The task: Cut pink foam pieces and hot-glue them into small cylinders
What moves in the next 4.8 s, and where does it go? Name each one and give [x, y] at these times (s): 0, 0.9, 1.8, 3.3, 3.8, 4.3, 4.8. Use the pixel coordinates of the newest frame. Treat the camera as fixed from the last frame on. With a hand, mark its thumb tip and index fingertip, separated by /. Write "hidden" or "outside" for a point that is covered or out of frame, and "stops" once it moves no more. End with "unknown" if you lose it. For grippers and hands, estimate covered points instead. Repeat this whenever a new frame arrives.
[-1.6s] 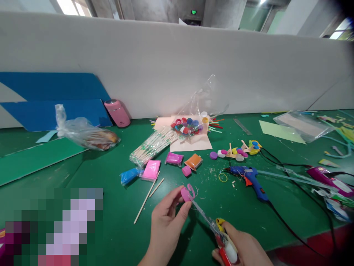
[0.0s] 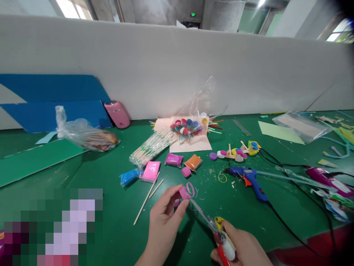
pink bottle cap: [184, 194] [185, 195] [187, 197] [189, 204] [191, 208] [191, 211] [178, 220]
scissors with red and yellow handles: [216, 231] [221, 227] [220, 226] [224, 219] [224, 218] [226, 220] [226, 200]
thin pink plastic ring: [190, 189] [191, 175] stops
left hand: [186, 203]/[183, 188] [189, 202]/[182, 189] [189, 207]/[186, 193] [187, 205]/[193, 198] [187, 207]/[195, 201] [189, 212]/[195, 208] [178, 221]/[180, 211]
right hand: [218, 251]/[221, 242] [222, 249]/[225, 237] [219, 248]/[224, 233] [223, 240]/[228, 221] [223, 239]/[230, 224] [225, 242]/[233, 232] [232, 212]/[236, 208]

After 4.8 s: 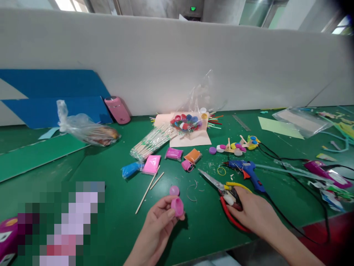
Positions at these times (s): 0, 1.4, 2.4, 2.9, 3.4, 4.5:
pink bottle cap: [177, 207] [178, 185] [181, 185] [169, 180] [169, 179] [174, 181]
pink bottle cap: [175, 191] [186, 181] [185, 185] [183, 186] [181, 189] [181, 189]
scissors with red and yellow handles: [224, 190] [199, 169] stops
blue hot glue gun: [247, 168] [247, 168] [247, 168] [247, 168] [247, 168] [254, 163]
left hand: [177, 207]/[179, 199] [183, 189]/[179, 178] [184, 190]/[183, 179] [171, 182]/[167, 173] [170, 181]/[168, 174] [173, 182]/[174, 176]
right hand: [230, 202]/[234, 198] [188, 187]/[185, 175] [185, 193]/[181, 180] [185, 191]/[179, 181] [204, 187]/[199, 176] [257, 173]/[251, 175]

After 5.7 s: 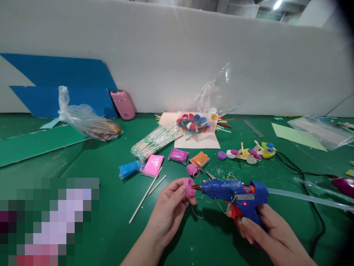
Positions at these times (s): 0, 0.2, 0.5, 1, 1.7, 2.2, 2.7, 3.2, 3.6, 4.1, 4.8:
blue hot glue gun: [241, 196] [241, 194] [240, 191] [240, 193] [240, 188] [240, 189] [240, 187] [241, 188] [242, 188] [243, 190] [244, 194]
right hand: [242, 219]/[234, 212] [242, 218]/[234, 210] [241, 215]/[233, 208] [242, 218]/[233, 212] [240, 211]/[230, 200] [239, 213]/[232, 209] [240, 209]/[231, 201] [241, 210]/[231, 200] [241, 210]/[232, 202] [241, 211]/[233, 203] [242, 217]/[235, 208]

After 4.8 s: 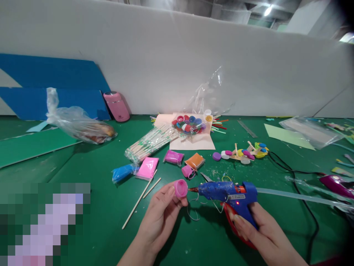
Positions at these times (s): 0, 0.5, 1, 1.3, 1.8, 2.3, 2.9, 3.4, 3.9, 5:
pink bottle cap: [181, 188] [181, 189] [181, 189] [181, 189] [182, 189] [183, 190] [183, 191] [183, 192] [180, 190] [166, 180]
blue hot glue gun: [236, 195] [237, 198] [236, 201] [236, 201] [233, 199] [232, 195] [231, 191] [231, 188] [244, 185] [254, 177]
left hand: [176, 188]/[184, 185] [175, 187]/[183, 186] [176, 188]/[183, 184] [177, 188]/[184, 184] [178, 189]/[184, 185] [179, 189]/[185, 184] [179, 190]/[185, 184] [179, 191]/[185, 186] [175, 188]/[181, 184] [162, 180]/[165, 174]
right hand: [235, 218]/[229, 209] [237, 223]/[230, 212] [236, 224]/[228, 209] [234, 224]/[225, 208] [232, 221]/[225, 210] [231, 218]/[224, 207] [229, 214]/[223, 205] [229, 209]/[223, 205] [243, 203]/[240, 196] [177, 210]/[173, 199]

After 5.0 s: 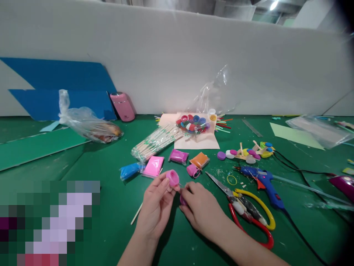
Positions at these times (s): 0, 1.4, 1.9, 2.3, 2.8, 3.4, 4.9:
pink bottle cap: [173, 178] [190, 189] [190, 189] [190, 189] [190, 188] [188, 187] [193, 189]
pink bottle cap: [183, 199] [196, 189] [196, 189] [196, 189] [196, 188] [191, 191] [196, 196]
left hand: [169, 178]/[172, 172] [189, 191]/[188, 182] [190, 191]/[189, 182] [191, 191]/[188, 183] [190, 190]/[188, 180] [194, 198]/[192, 183] [196, 203]/[197, 187]
right hand: [184, 207]/[179, 197] [195, 200]/[192, 180] [195, 200]/[192, 180] [195, 200]/[193, 180] [195, 198]/[193, 180] [198, 197]/[188, 184] [199, 202]/[193, 184]

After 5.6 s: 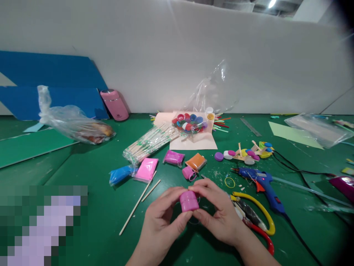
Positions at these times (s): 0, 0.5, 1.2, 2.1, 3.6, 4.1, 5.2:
pink bottle cap: [188, 197] [186, 192] [182, 192] [187, 201] [192, 206] stops
pink bottle cap: [190, 205] [188, 200] [183, 200] [191, 208] [198, 204] stops
left hand: [190, 213]/[192, 194] [189, 205]/[188, 190] [177, 192]/[184, 189] [194, 209]/[193, 203] [195, 214]/[200, 201] [195, 215]/[201, 203] [196, 214]/[197, 203]
right hand: [194, 212]/[188, 192] [192, 211]/[189, 184] [178, 210]/[181, 180] [212, 201]/[204, 195] [199, 212]/[192, 195] [199, 212]/[192, 197] [200, 210]/[194, 192]

